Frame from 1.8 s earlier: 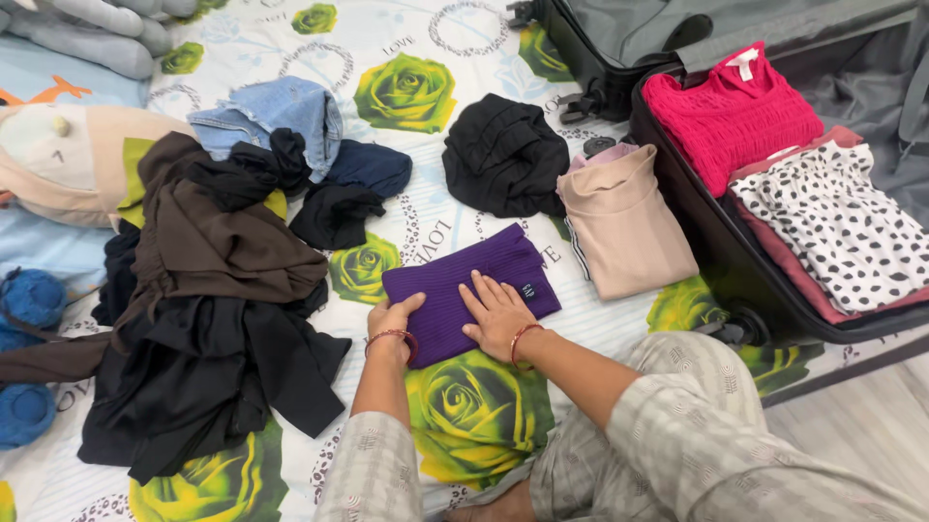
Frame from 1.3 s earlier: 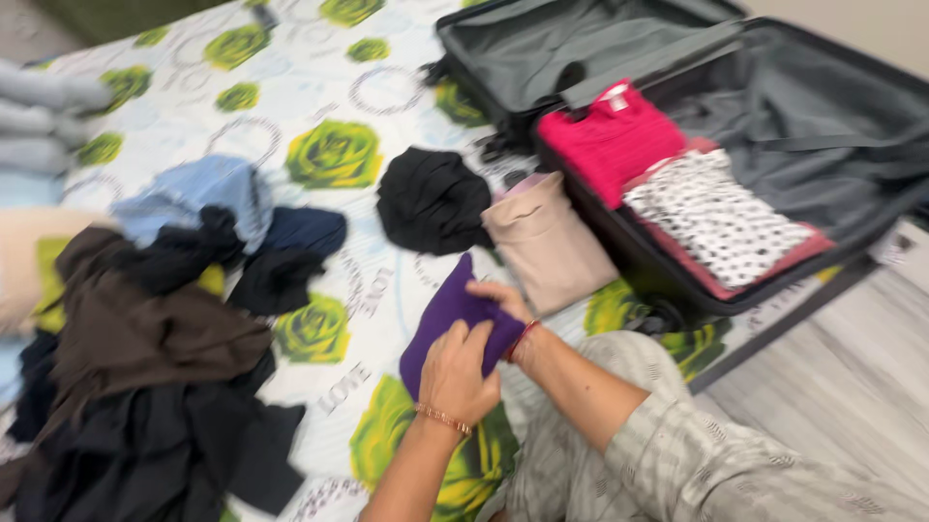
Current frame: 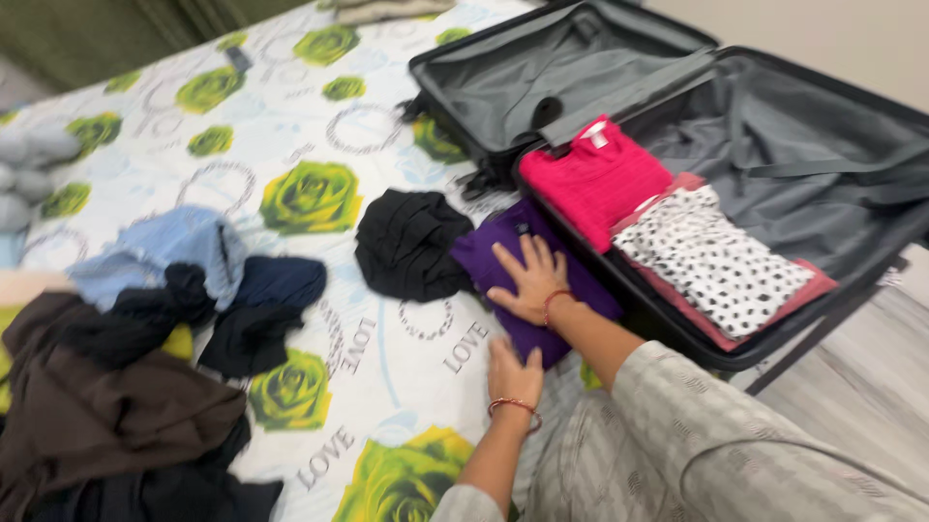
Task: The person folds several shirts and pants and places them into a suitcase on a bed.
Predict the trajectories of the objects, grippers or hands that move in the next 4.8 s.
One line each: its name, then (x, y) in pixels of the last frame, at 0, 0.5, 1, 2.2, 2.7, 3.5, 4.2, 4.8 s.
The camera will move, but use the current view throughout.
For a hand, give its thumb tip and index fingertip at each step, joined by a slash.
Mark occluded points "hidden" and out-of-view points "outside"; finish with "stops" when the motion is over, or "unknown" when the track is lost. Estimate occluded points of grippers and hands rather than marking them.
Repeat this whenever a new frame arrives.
purple ribbed top: (534, 278) (519, 284) (505, 277) (505, 290) (529, 302) stops
small black top: (138, 319) (138, 319) (138, 319) (138, 319) (138, 319) (226, 380) (333, 470) (444, 490)
left hand: (537, 349)/(508, 335) (536, 344)/(507, 276) (530, 338)/(486, 259) (512, 334)/(484, 281) (206, 351)/(176, 344) (301, 426)/(295, 424) (395, 521)/(388, 497) (336, 518)/(344, 475)
right hand: (494, 292)/(498, 245) (511, 286)/(509, 249) (491, 273)/(487, 242) (500, 314)/(487, 271) (253, 454)/(189, 402) (287, 444)/(259, 429) (437, 497)/(452, 478) (467, 404)/(454, 400)

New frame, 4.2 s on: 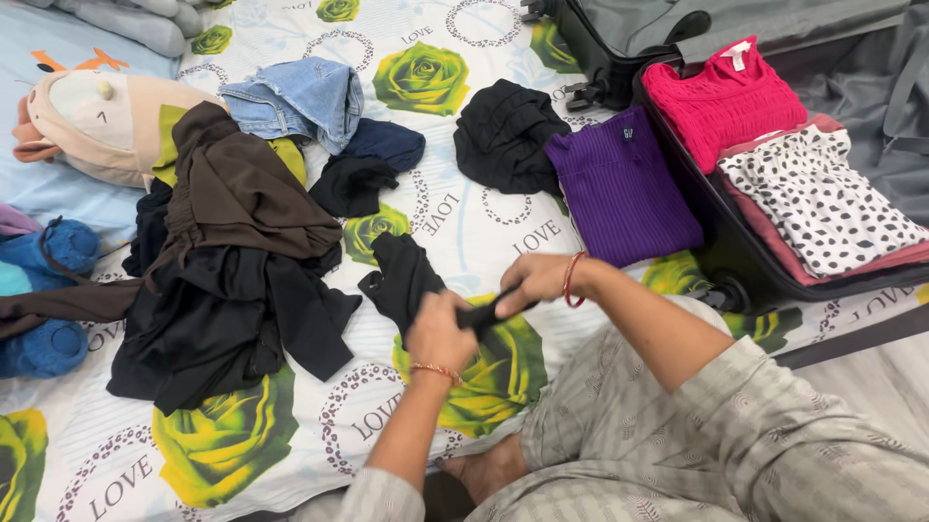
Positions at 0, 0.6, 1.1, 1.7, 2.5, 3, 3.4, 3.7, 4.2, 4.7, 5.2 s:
small black top: (414, 290) (500, 332) (514, 320) (486, 196) (505, 240) (466, 324) (480, 313) (468, 266) (594, 176) (504, 281) (464, 290)
left hand: (461, 329)/(460, 309) (428, 294)/(438, 270) (592, 427)/(578, 390) (464, 199)/(453, 185) (416, 241)/(416, 231) (450, 333)/(455, 344) (429, 278)/(430, 263) (386, 239)/(393, 227) (399, 207)/(387, 136) (367, 310)/(361, 299) (280, 312)/(277, 300)
right hand: (503, 315)/(515, 311) (554, 241)/(543, 236) (459, 288)/(444, 298) (491, 147)/(473, 152) (561, 134)/(539, 141) (502, 268)/(501, 282) (492, 277)/(478, 271) (529, 195)/(507, 174) (552, 46)/(533, 8) (361, 339)/(345, 315) (528, 289)/(530, 255)

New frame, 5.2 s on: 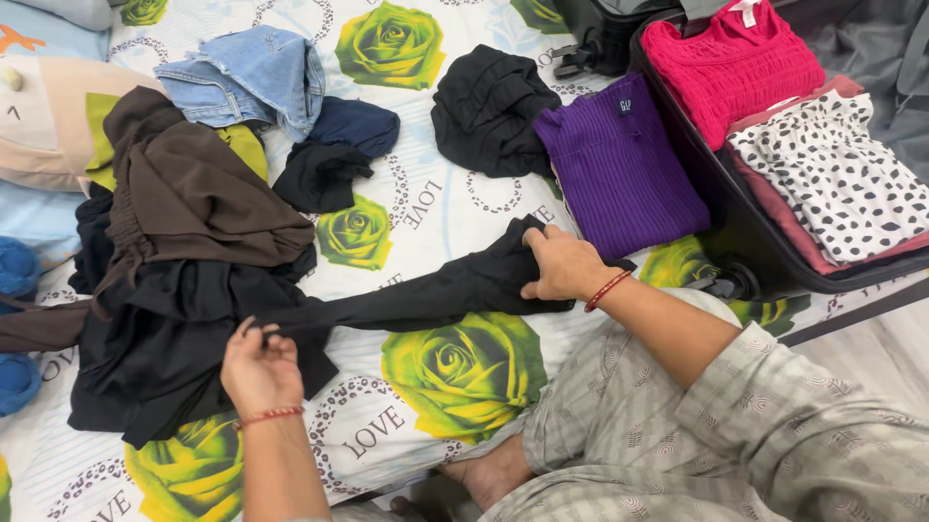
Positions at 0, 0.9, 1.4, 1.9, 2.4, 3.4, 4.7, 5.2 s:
small black top: (457, 287) (457, 249) (451, 247) (432, 282) (425, 268) (388, 112) (443, 272) (451, 247)
left hand: (255, 332)/(250, 319) (444, 275)/(427, 244) (356, 297)/(346, 288) (333, 335)/(331, 335) (308, 297)/(303, 277) (163, 107)/(160, 99) (340, 312)/(344, 310) (348, 235)/(349, 235)
right hand: (527, 287)/(528, 247) (543, 290)/(550, 253) (564, 205)/(557, 213) (507, 326)/(514, 317) (504, 242)/(504, 242) outside/(538, 1) (548, 226)/(544, 224) (528, 157)/(524, 154)

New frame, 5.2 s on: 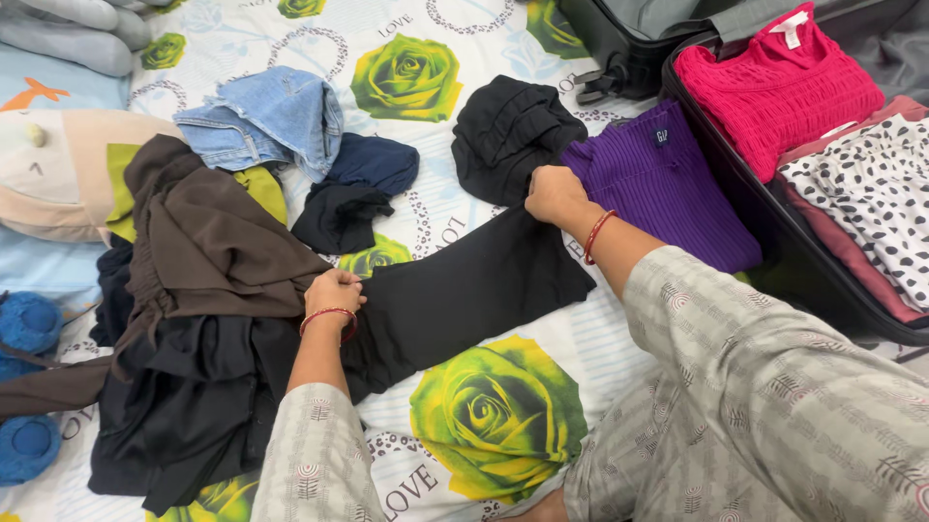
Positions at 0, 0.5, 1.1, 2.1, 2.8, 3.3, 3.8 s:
small black top: (464, 293) (459, 289) (476, 283) (486, 300) (543, 378) (471, 360) (469, 352)
left hand: (358, 284)/(359, 283) (377, 273)/(367, 254) (444, 268)/(426, 250) (407, 272)/(387, 239) (428, 373)/(418, 381) (396, 356)/(382, 337) (481, 374)/(486, 346)
right hand: (540, 197)/(536, 194) (520, 225)/(519, 206) (458, 325)/(467, 335) (565, 234)/(560, 212) (496, 268)/(485, 249) (466, 296)/(464, 288) (492, 369)/(499, 352)

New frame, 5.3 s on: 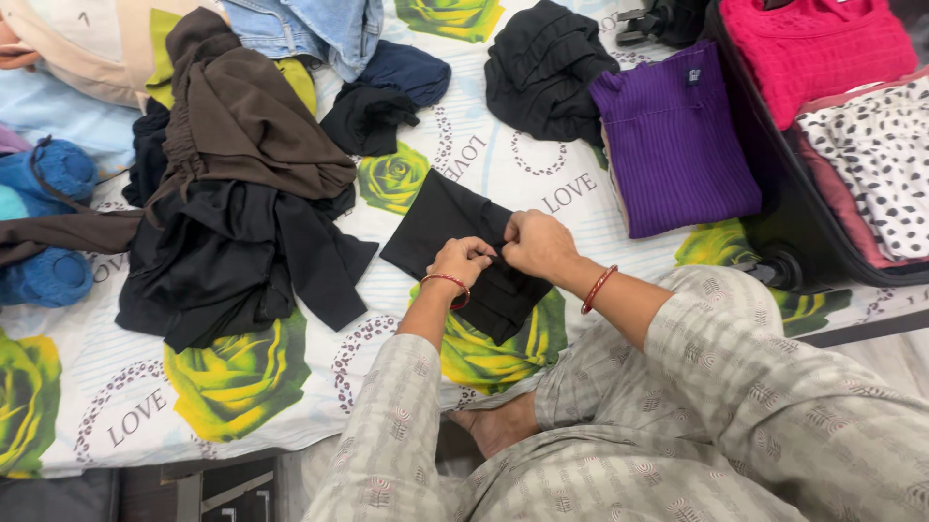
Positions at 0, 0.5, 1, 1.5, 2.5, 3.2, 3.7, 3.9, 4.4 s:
small black top: (467, 254) (467, 250) (466, 249) (476, 253) (445, 218) (458, 230) (465, 238) stops
left hand: (492, 263)/(492, 257) (489, 268)/(490, 260) (488, 282)/(494, 271) (466, 251)/(469, 239) (371, 200)/(366, 195) (450, 264)/(441, 256) (476, 258)/(445, 219) (460, 253)/(421, 223) (429, 242)/(425, 236)
right hand: (512, 245)/(513, 240) (511, 256)/(508, 250) (501, 275)/(517, 258) (493, 225)/(491, 209) (446, 167)/(435, 152) (485, 214)/(473, 198) (455, 231)/(452, 193) (470, 209)/(471, 173) (488, 217)/(498, 189)

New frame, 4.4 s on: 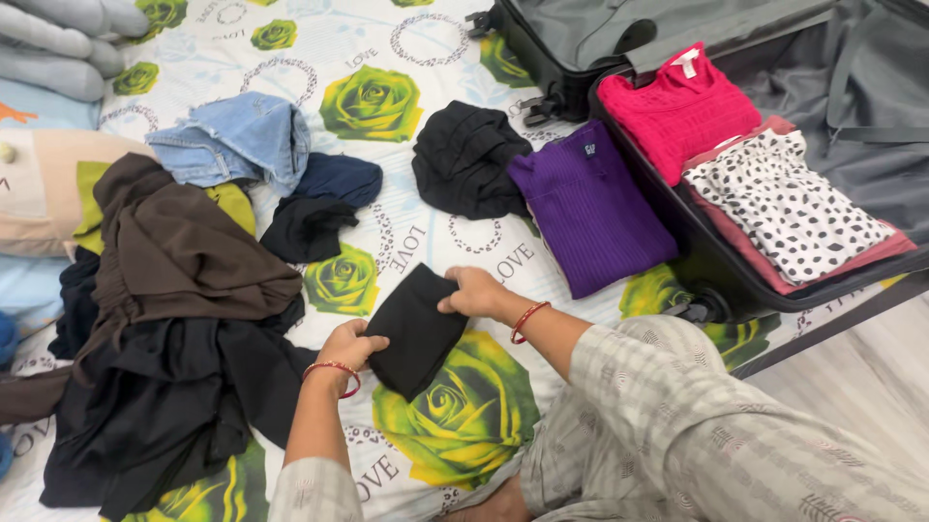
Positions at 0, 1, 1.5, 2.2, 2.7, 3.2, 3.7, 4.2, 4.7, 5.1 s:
purple ribbed top: (592, 209) (592, 209) (592, 209) (596, 185) (586, 204) (581, 226) (586, 232) (589, 237) (608, 183) (581, 212)
small black top: (417, 331) (587, 206) (588, 201) (586, 199) (572, 193) (567, 204) (571, 237) (577, 252) (592, 131) (544, 179)
folded beige top: hidden hidden hidden hidden (605, 256) (586, 268) hidden hidden hidden hidden
pale pink garment: hidden hidden hidden hidden hidden (600, 278) (603, 262) (607, 243) (612, 222) (601, 238)
left hand: (389, 340)/(384, 333) (600, 252)/(554, 229) (594, 262)/(560, 235) (598, 224)/(569, 237) (564, 213)/(573, 217) (553, 227)/(562, 237) (573, 231)/(527, 246) (576, 270)/(519, 272) (582, 138)/(567, 136) (530, 188)/(547, 186)
right hand: (441, 307)/(446, 277) (592, 169)/(581, 131) (543, 223)/(544, 176) (595, 208)/(615, 171) (643, 209)/(641, 217) (613, 206)/(587, 221) (612, 213)/(587, 230) (604, 258)/(634, 253) (628, 144)/(618, 155) (584, 174)/(563, 154)

